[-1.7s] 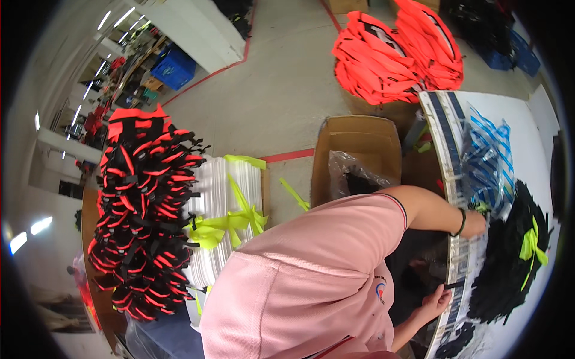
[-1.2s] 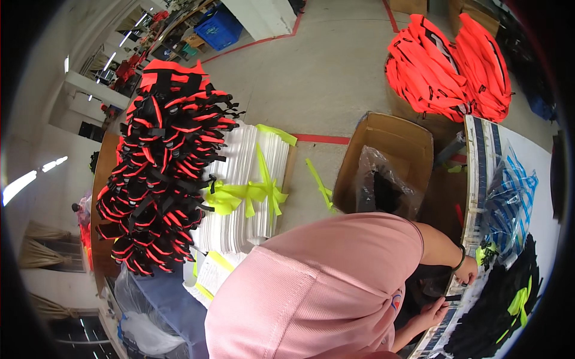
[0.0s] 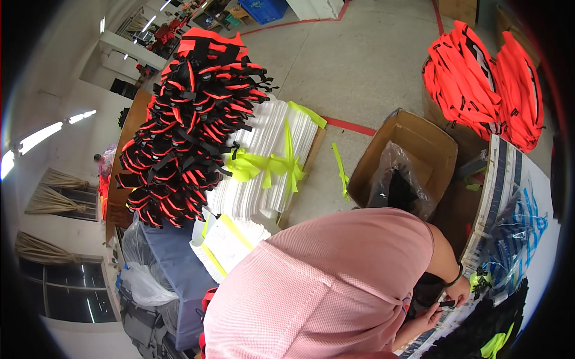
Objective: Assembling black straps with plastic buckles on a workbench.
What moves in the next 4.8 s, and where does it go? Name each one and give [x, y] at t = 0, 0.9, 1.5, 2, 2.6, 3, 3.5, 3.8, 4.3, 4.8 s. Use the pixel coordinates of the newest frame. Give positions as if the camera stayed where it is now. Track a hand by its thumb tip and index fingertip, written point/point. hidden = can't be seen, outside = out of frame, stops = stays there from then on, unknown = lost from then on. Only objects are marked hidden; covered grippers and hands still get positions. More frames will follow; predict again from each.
black webbing strap: [446, 304] [441, 306] [438, 305] [443, 300] [427, 311] [408, 336] [401, 316] [417, 318] [415, 315] [413, 312]
black plastic buckle: hidden hidden hidden hidden [455, 299] [455, 302] [458, 300] [452, 302] [430, 315] [425, 316]
thin black pointed tool: hidden hidden hidden hidden hidden hidden [397, 324] [412, 327] [419, 330] [414, 333]
left hand: [453, 306]/[455, 309] [453, 308]/[455, 309] [452, 309]/[455, 310] [455, 307]/[457, 308] [451, 300]/[454, 301] [455, 301]/[458, 303] [457, 297]/[462, 299] [451, 298]/[453, 298] [427, 312]/[431, 312] [424, 307]/[426, 308]
right hand: [440, 304]/[431, 309] [435, 306]/[431, 308] [434, 304]/[426, 311] [438, 302]/[432, 304] [422, 307]/[420, 310] [406, 335]/[403, 337] [402, 314]/[397, 316] [416, 319]/[412, 319] [424, 322]/[419, 320] [420, 322]/[422, 321]

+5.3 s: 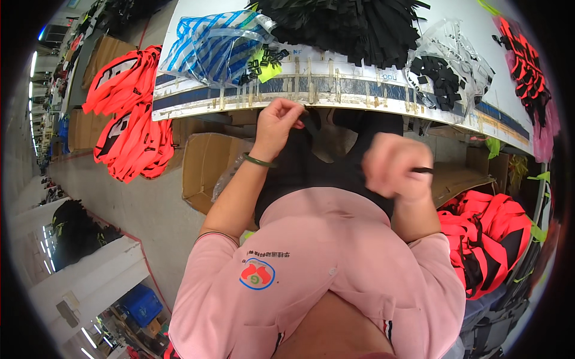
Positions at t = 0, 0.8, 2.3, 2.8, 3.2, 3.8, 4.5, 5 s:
black webbing strap: [310, 123] [318, 115] [333, 138] [333, 141] [329, 138] [330, 136] [326, 133] [332, 128]
black plastic buckle: [304, 112] [322, 118] [335, 117] [334, 134] hidden hidden hidden hidden
small black elastic loop: hidden hidden hidden hidden hidden [423, 78] [356, 111] [330, 126]
thin black pointed tool: [421, 171] [341, 121] [364, 113] hidden hidden hidden hidden hidden
left hand: [300, 109]/[301, 110] [316, 124]/[316, 118] [307, 124]/[320, 128] [328, 140]/[336, 144] [324, 142]/[329, 150] [325, 141]/[331, 148] [326, 133]/[331, 140] [333, 138]/[336, 142]
right hand: [381, 183]/[385, 188] [322, 128]/[330, 134] [343, 116]/[342, 114] [337, 133]/[333, 126] [370, 108]/[370, 105] [425, 86]/[424, 79] [361, 114]/[361, 109] [339, 124]/[335, 120]

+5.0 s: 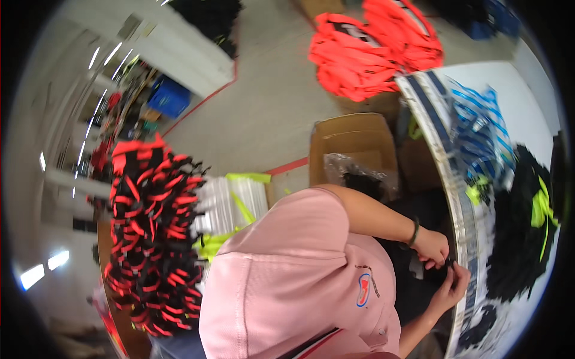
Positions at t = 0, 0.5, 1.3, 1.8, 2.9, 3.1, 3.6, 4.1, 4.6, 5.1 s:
black webbing strap: [447, 264] [448, 238] [451, 238] [457, 244] [451, 269] [443, 277] [440, 267] [438, 265] [443, 262] [466, 267]
small black elastic loop: [450, 263] [452, 253] [453, 237] [461, 241] [457, 268] [444, 275] [444, 267] hidden hidden hidden
thin black pointed tool: hidden hidden hidden hidden hidden hidden hidden [456, 275] [459, 277] [496, 308]
left hand: [439, 267]/[435, 270] [438, 245]/[437, 251] [442, 242]/[440, 244] [456, 244]/[461, 236] [450, 267]/[454, 265] [435, 274]/[437, 274] [446, 261]/[442, 265] [437, 257]/[441, 257] [435, 259]/[432, 256] [431, 238]/[421, 242]
right hand: [453, 269]/[455, 266] [449, 243]/[449, 239] [457, 242]/[460, 234] [451, 251]/[452, 247] [459, 277]/[453, 280] [450, 281]/[449, 284] [441, 272]/[444, 271] [445, 268]/[446, 270] [450, 269]/[449, 271] [495, 301]/[493, 296]

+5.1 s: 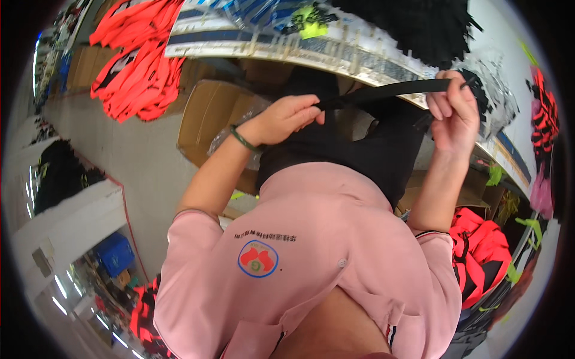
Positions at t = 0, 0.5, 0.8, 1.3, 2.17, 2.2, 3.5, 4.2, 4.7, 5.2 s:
black webbing strap: hidden hidden hidden [443, 37] [399, 52] [397, 55] [377, 91] [367, 100] [362, 109] [366, 104]
black plastic buckle: hidden hidden hidden hidden hidden hidden [342, 38] [369, 83] [366, 89] [366, 97]
thin black pointed tool: [466, 84] [334, 92] hidden hidden hidden hidden hidden [393, 96] [391, 100] [390, 115]
left hand: [319, 112]/[318, 124] [261, 137]/[261, 129] [277, 115]/[277, 106] unknown
right hand: [455, 80]/[447, 78] [318, 100]/[318, 94] [422, 39]/[424, 39] [437, 38]/[445, 38] [378, 96]/[380, 90] [384, 94]/[385, 89] [374, 98]/[378, 102] [375, 94]/[376, 100] [375, 96]/[374, 99] [369, 107]/[372, 103]

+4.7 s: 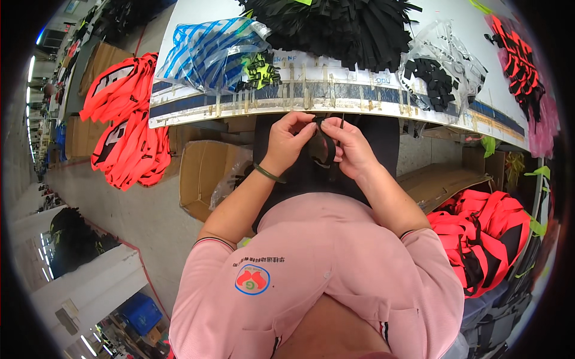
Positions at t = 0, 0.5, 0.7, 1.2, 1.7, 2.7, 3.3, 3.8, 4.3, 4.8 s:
black webbing strap: [320, 140] [319, 135] [320, 136] [305, 118] [308, 118] [320, 145] [321, 140] stops
black plastic buckle: [318, 120] [317, 129] [313, 122] [307, 114] [315, 130] [326, 126] [321, 137] hidden hidden hidden
small black elastic loop: hidden hidden hidden hidden hidden hidden hidden [432, 91] [433, 87] [320, 134]
thin black pointed tool: [342, 122] [343, 137] [342, 137] [341, 134] [337, 129] [353, 118] hidden hidden hidden hidden
left hand: [313, 128]/[313, 121] [308, 123]/[315, 126] [307, 119]/[309, 121] [301, 120]/[297, 115] [312, 140]/[310, 132] [307, 132]/[318, 134] [321, 147]/[329, 155] [315, 142]/[321, 151] [320, 147]/[326, 154] [319, 144]/[322, 142]
right hand: [326, 125]/[327, 128] [322, 137]/[324, 132] [331, 152]/[331, 147] [319, 134]/[324, 135] [318, 136]/[321, 138] [332, 126]/[329, 118] [325, 143]/[325, 135] [433, 96]/[433, 89] [430, 90]/[435, 88] [331, 138]/[327, 131]

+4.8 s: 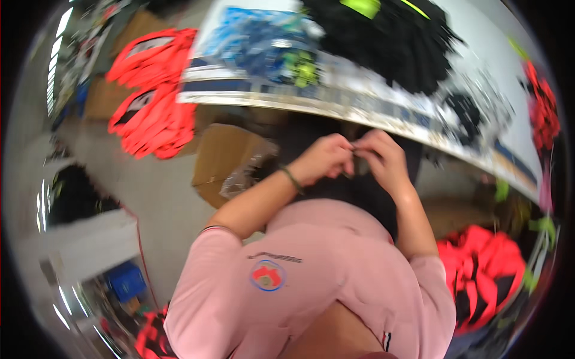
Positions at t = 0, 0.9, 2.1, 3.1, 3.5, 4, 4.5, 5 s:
black webbing strap: [350, 151] [358, 155] [352, 139] [349, 150] [343, 160] [349, 158] [349, 159] [378, 134]
small black elastic loop: [353, 145] [356, 151] [359, 132] [352, 145] hidden hidden hidden hidden
thin black pointed tool: hidden hidden hidden hidden [371, 146] [370, 148] [374, 144] [442, 116]
left hand: [349, 155]/[351, 153] [354, 155]/[355, 152] [354, 138]/[354, 129] [346, 150]/[346, 151] [341, 152]/[348, 151] [346, 160]/[344, 161] [346, 167]/[350, 169] [319, 162]/[323, 169]
right hand: [363, 151]/[360, 144] [362, 157]/[358, 150] [365, 141]/[360, 140] [356, 152]/[355, 145] [355, 156]/[357, 156] [354, 157]/[357, 155] [360, 154]/[368, 155] [438, 120]/[430, 122]

